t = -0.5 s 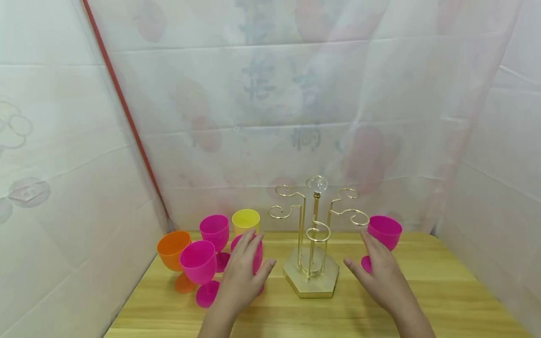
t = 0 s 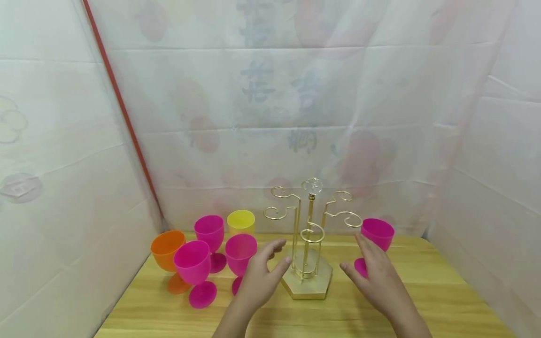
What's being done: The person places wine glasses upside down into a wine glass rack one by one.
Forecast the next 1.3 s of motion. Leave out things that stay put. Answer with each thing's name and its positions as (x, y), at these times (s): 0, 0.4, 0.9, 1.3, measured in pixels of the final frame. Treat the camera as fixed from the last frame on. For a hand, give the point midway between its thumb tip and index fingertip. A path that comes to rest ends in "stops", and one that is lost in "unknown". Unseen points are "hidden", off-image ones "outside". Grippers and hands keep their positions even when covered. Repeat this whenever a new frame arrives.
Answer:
left hand: (293, 251) (311, 242) stops
right hand: (354, 251) (356, 248) (362, 238) (365, 230)

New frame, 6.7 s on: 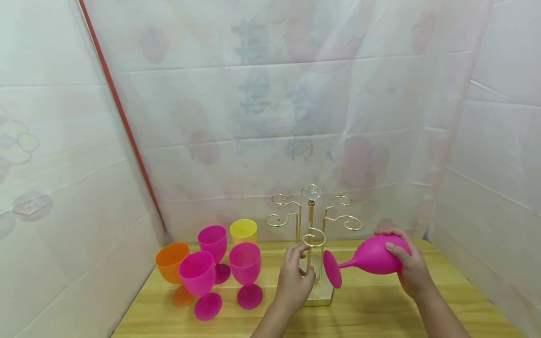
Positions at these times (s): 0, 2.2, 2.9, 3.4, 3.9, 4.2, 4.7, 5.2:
pink plastic wine glass: (374, 256) (351, 279) (351, 278) (352, 273) (347, 268) (347, 267) (346, 264) (345, 260)
left hand: (318, 261) (360, 274) (361, 278) (364, 276) (356, 267) (357, 266) (354, 264) (350, 263)

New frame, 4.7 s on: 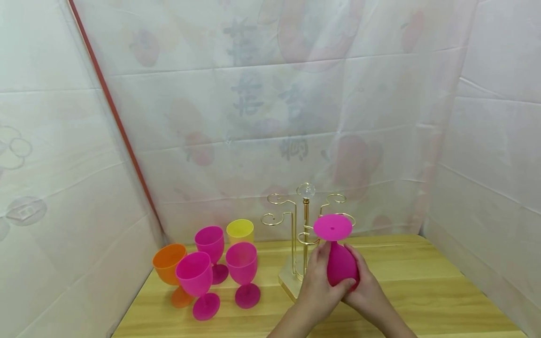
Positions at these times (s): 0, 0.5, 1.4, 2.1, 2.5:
right hand: (344, 271) (345, 265) (341, 260) (346, 260) (349, 261)

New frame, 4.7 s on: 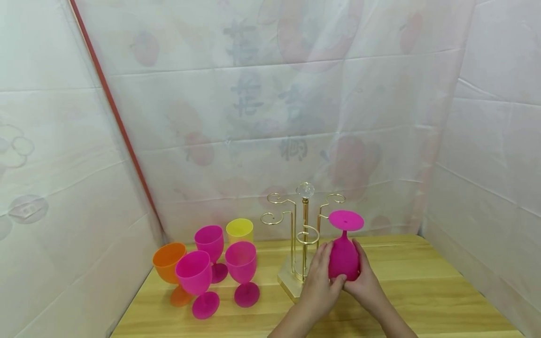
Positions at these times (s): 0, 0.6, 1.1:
left hand: (344, 261) (317, 264) (304, 258)

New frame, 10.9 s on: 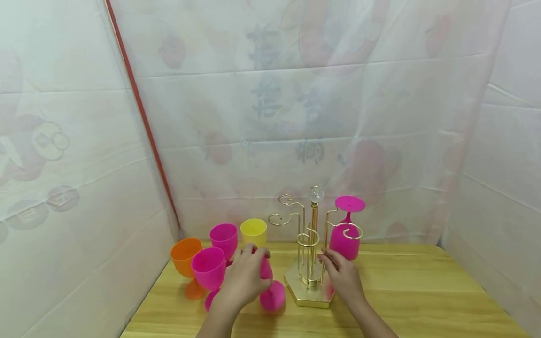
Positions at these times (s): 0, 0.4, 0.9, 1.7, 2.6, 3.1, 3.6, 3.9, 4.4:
pink plastic wine glass: (265, 271) (264, 270) (266, 267) (277, 264) (290, 266) (295, 268) (300, 270) (306, 272) (315, 274)
left hand: (274, 273) (273, 270) (272, 264) (272, 252) (281, 254) (286, 257) (292, 261) (299, 266) (305, 268)
right hand: (326, 257) (330, 259) (330, 260) (314, 273) (315, 265) (317, 263) (319, 260) (323, 256) (325, 256)

